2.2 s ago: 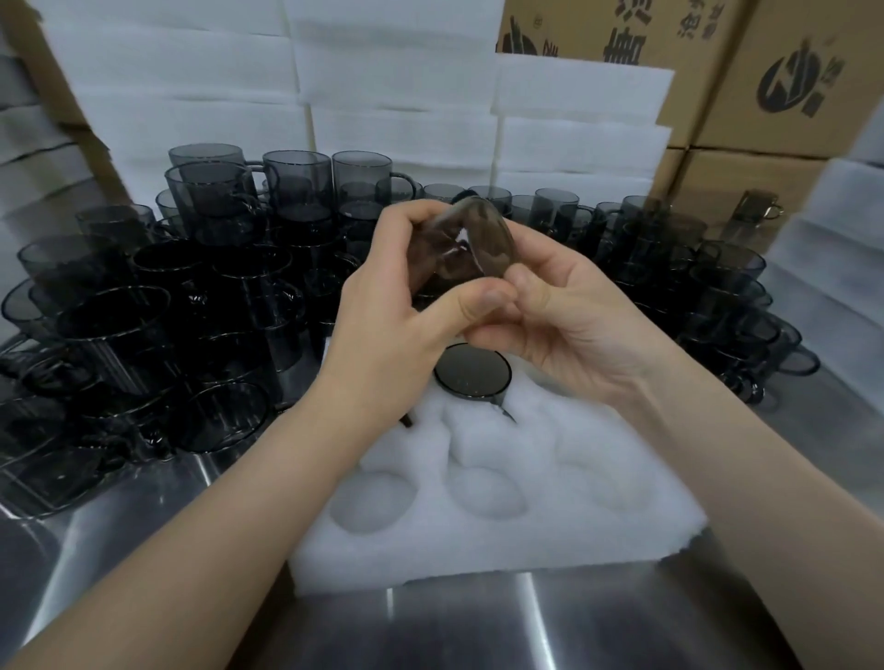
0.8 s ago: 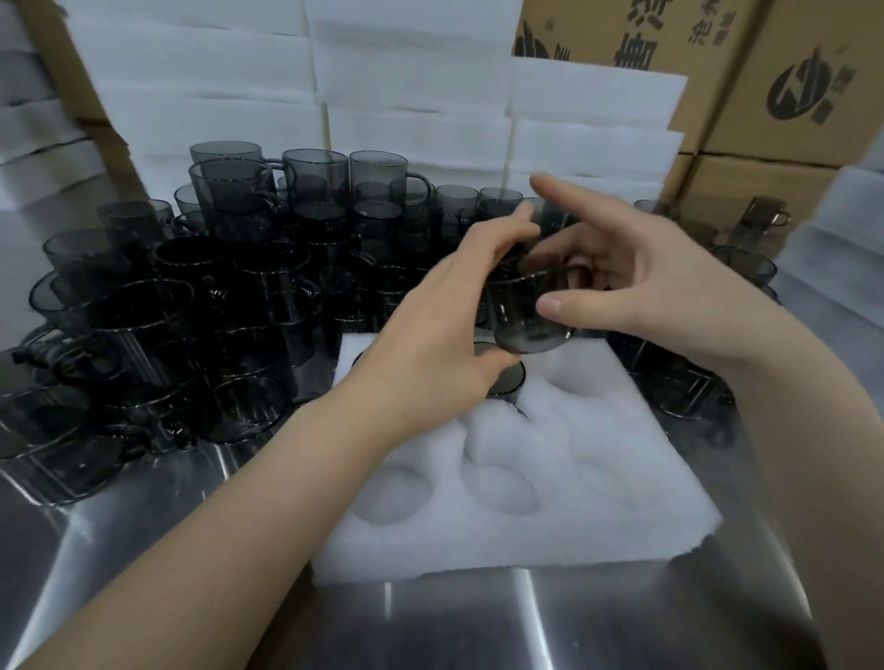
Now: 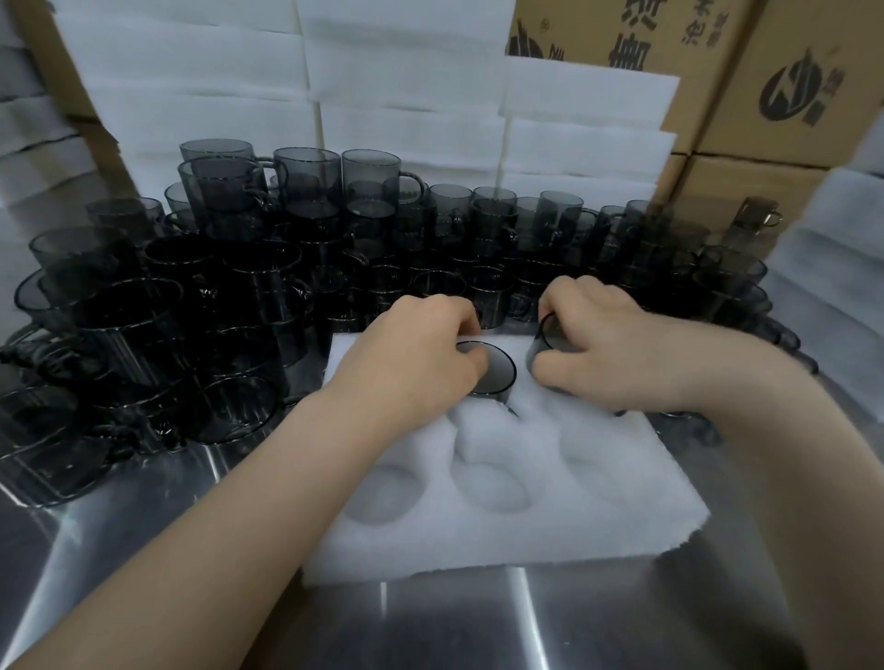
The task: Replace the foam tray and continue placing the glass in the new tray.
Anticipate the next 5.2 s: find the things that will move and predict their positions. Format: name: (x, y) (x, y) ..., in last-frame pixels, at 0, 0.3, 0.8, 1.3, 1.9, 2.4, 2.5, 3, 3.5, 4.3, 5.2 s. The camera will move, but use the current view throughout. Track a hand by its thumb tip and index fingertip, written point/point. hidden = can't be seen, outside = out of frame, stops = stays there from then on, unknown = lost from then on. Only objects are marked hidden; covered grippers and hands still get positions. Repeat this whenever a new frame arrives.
smoky gray glass mug: (566, 352) (563, 359) (558, 371) stops
smoky gray glass mug: (528, 225) (528, 225) (528, 225) (509, 226) (445, 262) (464, 277) (465, 271) (438, 257) (464, 261) (463, 282) (468, 277)
left hand: (476, 342)/(478, 340) (478, 344)/(478, 343) (478, 346)/(480, 344) (475, 344)/(477, 344) (466, 302)/(434, 228) (497, 310)/(473, 229) (505, 308)/(478, 221) (483, 293)/(459, 230) (517, 294)/(467, 233) (490, 321)/(481, 230) (502, 322)/(478, 241)
right hand: (532, 363)/(531, 334) (510, 349)/(501, 325) (500, 304)/(472, 330) (495, 228)/(494, 225) (429, 288)/(458, 215) (446, 227)/(487, 248) (466, 212)/(492, 246) (452, 276)/(449, 240) (507, 195)/(492, 234) (466, 229)/(477, 241) (477, 214)/(494, 246)

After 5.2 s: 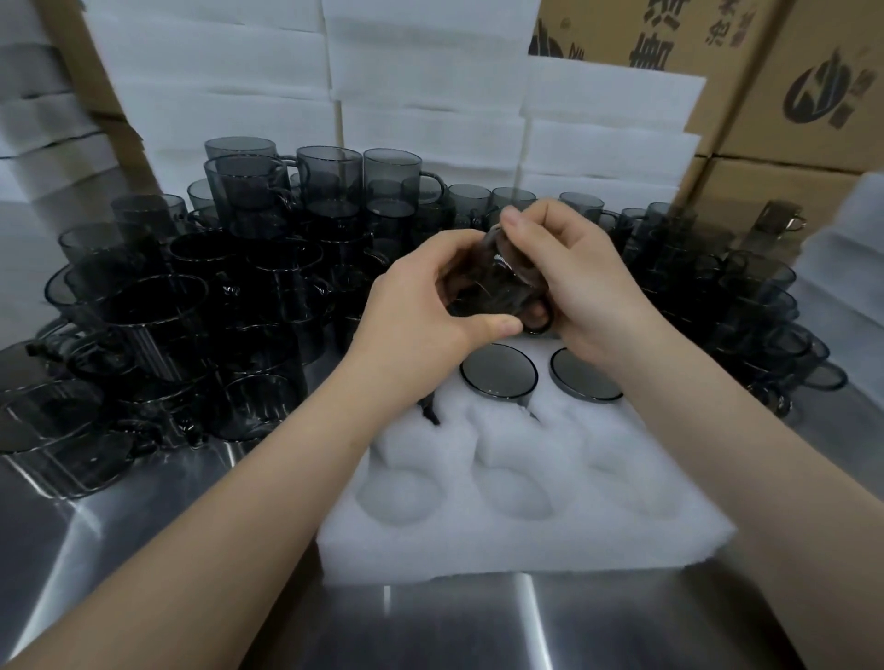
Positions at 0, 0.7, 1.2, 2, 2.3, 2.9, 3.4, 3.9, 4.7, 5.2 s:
smoky gray glass mug: (493, 279) (448, 225) (456, 236) (478, 259) (491, 259) (486, 245) (499, 251) (490, 268) (503, 272) (490, 284)
left hand: (526, 325)/(502, 242) (468, 241)/(447, 217) (460, 232)/(463, 238) (476, 264)/(475, 193) (520, 304)/(504, 213) (482, 301)/(481, 206) (524, 304)/(500, 208) (530, 299)/(493, 192) (518, 316)/(472, 186) (489, 324)/(480, 209)
right hand: (501, 215)/(519, 248) (504, 217)/(492, 253) (518, 198)/(518, 255) (491, 219)/(470, 209) (522, 203)/(478, 202) (513, 196)/(445, 235) (515, 205)/(468, 231) (499, 219)/(458, 227) (496, 238)/(467, 206) (494, 231)/(492, 245)

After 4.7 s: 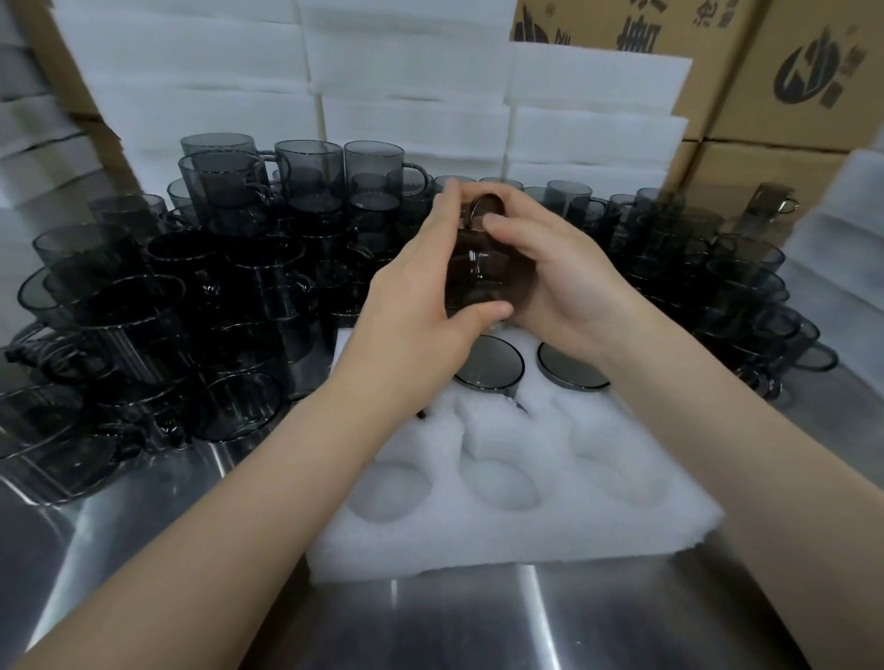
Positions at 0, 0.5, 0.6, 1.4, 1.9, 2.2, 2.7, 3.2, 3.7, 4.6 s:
smoky gray glass mug: (488, 263) (475, 275) (475, 280) (456, 258) (433, 239) (419, 330) (370, 451) (357, 466) (381, 465) (381, 465)
smoky gray glass mug: (373, 173) (373, 173) (373, 173) (373, 173) (373, 173) (373, 173) (373, 173) (373, 173) (373, 173) (429, 181)
left hand: (503, 306)/(452, 175) (475, 315)/(462, 198) (460, 322)/(468, 208) (459, 229)/(458, 193) (373, 193)/(407, 182) (351, 204)/(421, 216) (401, 243)/(436, 250) (419, 261)/(451, 269) (441, 289)/(465, 291) (499, 322)/(462, 337)
right hand: (479, 227)/(447, 196) (477, 221)/(475, 235) (471, 225)/(494, 255) (499, 196)/(475, 228) (428, 266)/(430, 204) (409, 299)/(397, 266) (307, 474)/(336, 409) (319, 489)/(355, 430) (382, 173)/(369, 212) (426, 184)/(440, 186)

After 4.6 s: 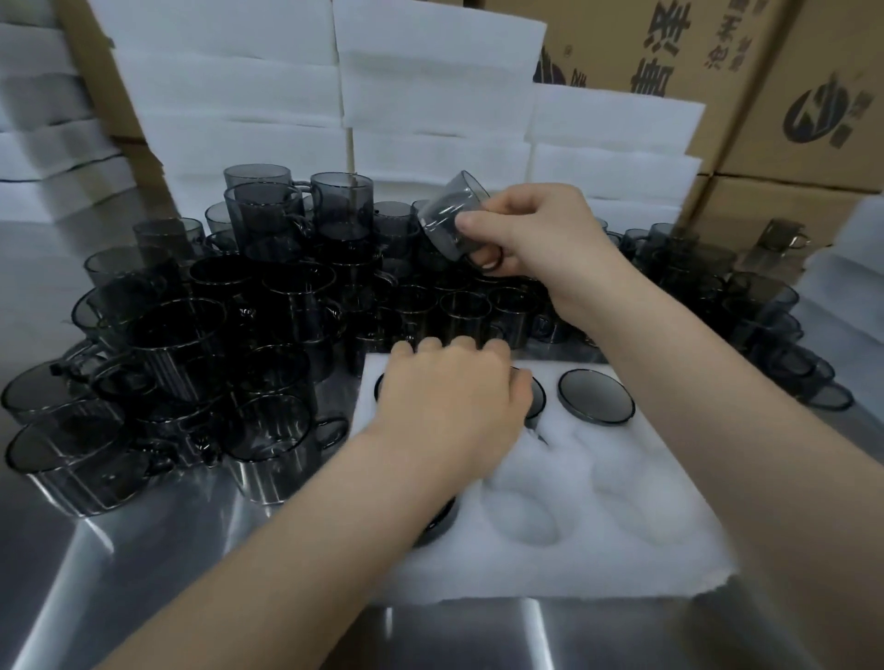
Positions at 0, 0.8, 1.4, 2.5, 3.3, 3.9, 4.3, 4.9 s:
smoky gray glass mug: (457, 217) (494, 291) (489, 293) (482, 269) (510, 299) (500, 302) (485, 273) (471, 271)
left hand: (521, 354)/(483, 367) (528, 341)/(489, 245) (519, 336)/(489, 247) (512, 278)/(480, 253) (509, 348)/(509, 259) (516, 344)/(521, 270) (503, 311)/(484, 248) (490, 302)/(460, 263)
right hand: (455, 220)/(468, 222) (492, 293)/(484, 246) (523, 246)/(498, 255) (534, 237)/(493, 232) (524, 242)/(516, 263) (499, 276)/(507, 266) (540, 235)/(524, 253) (513, 256)/(510, 305)

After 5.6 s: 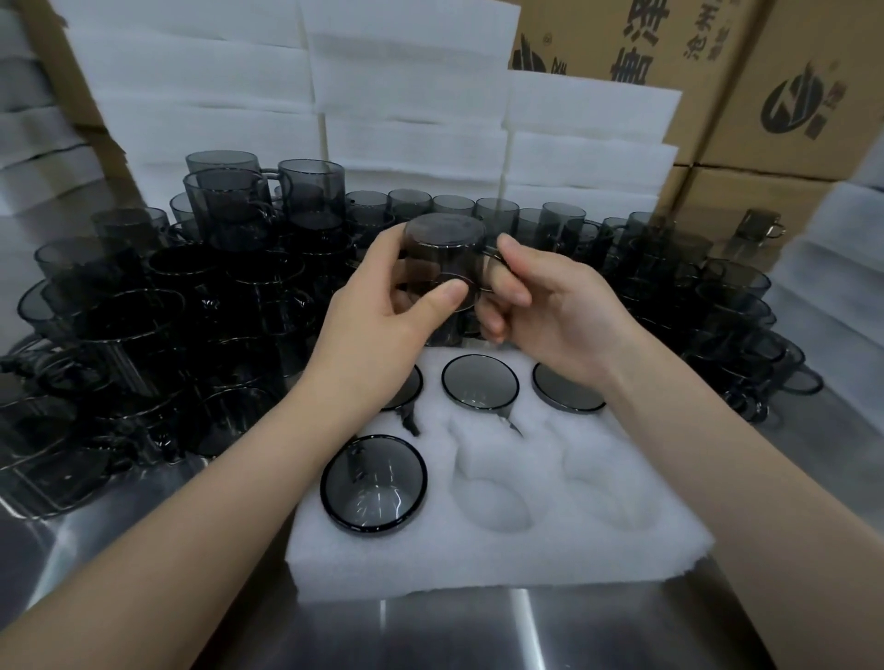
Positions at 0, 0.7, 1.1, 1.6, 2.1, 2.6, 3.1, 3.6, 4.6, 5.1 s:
smoky gray glass mug: (443, 258) (429, 250) (440, 256) (440, 254) (458, 269) (477, 288) (481, 279) (493, 290) (482, 304) (471, 288)
left hand: (464, 286)/(451, 233) (462, 280)/(429, 241) (459, 286)/(440, 251) (464, 277)/(435, 236) (469, 302)/(453, 215) (494, 338)/(477, 228) (469, 332)/(470, 221) (489, 349)/(494, 225) (485, 348)/(516, 260) (494, 319)/(477, 221)
right hand: (496, 240)/(528, 302) (495, 236)/(470, 267) (510, 240)/(491, 274) (510, 213)/(480, 239) (471, 245)/(458, 259) (491, 226)/(484, 250) (494, 215)/(433, 260) (488, 233)/(459, 262) (475, 248)/(461, 208) (479, 245)/(458, 226)

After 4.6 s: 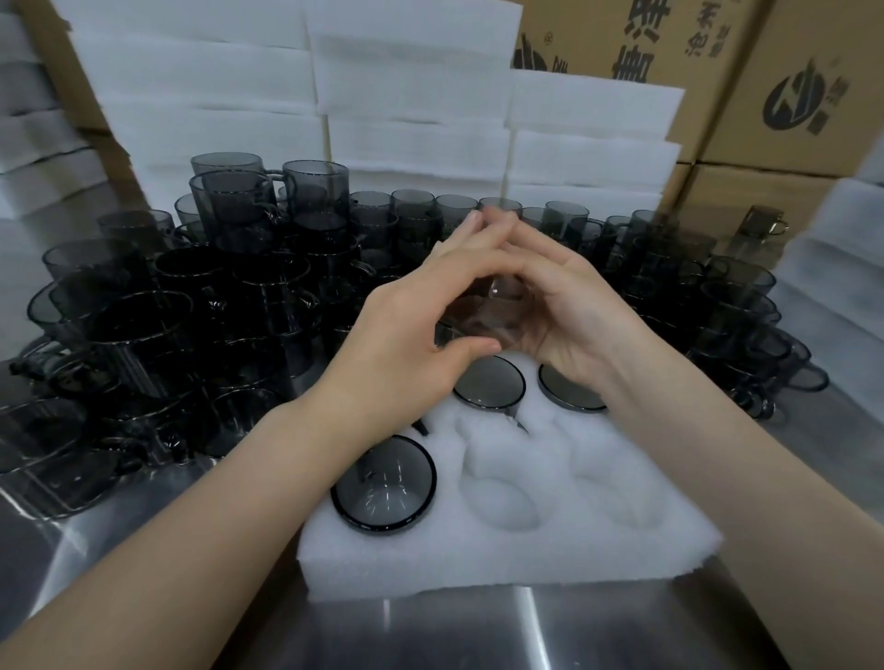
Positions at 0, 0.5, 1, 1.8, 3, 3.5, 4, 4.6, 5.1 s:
smoky gray glass mug: (488, 304) (476, 288) (513, 460) (491, 482) (508, 481) stops
smoky gray glass mug: hidden hidden (581, 241) (581, 241) (583, 239) (542, 227) (455, 282) (469, 299) (435, 272)
left hand: (491, 347)/(522, 260) (501, 319)/(484, 220) (442, 299)/(463, 306) (451, 309)/(470, 320) (456, 314)/(473, 330) (471, 312)/(470, 260) (491, 343)/(449, 252) (479, 342)/(489, 246) (474, 312)/(443, 221)
right hand: (481, 248)/(466, 208) (484, 245)/(464, 226) (446, 384)/(468, 402) (396, 508)/(420, 355) (599, 249)/(581, 244) (552, 216)/(532, 184) (448, 297)/(447, 224) (453, 261)/(498, 275) (460, 300)/(455, 254)

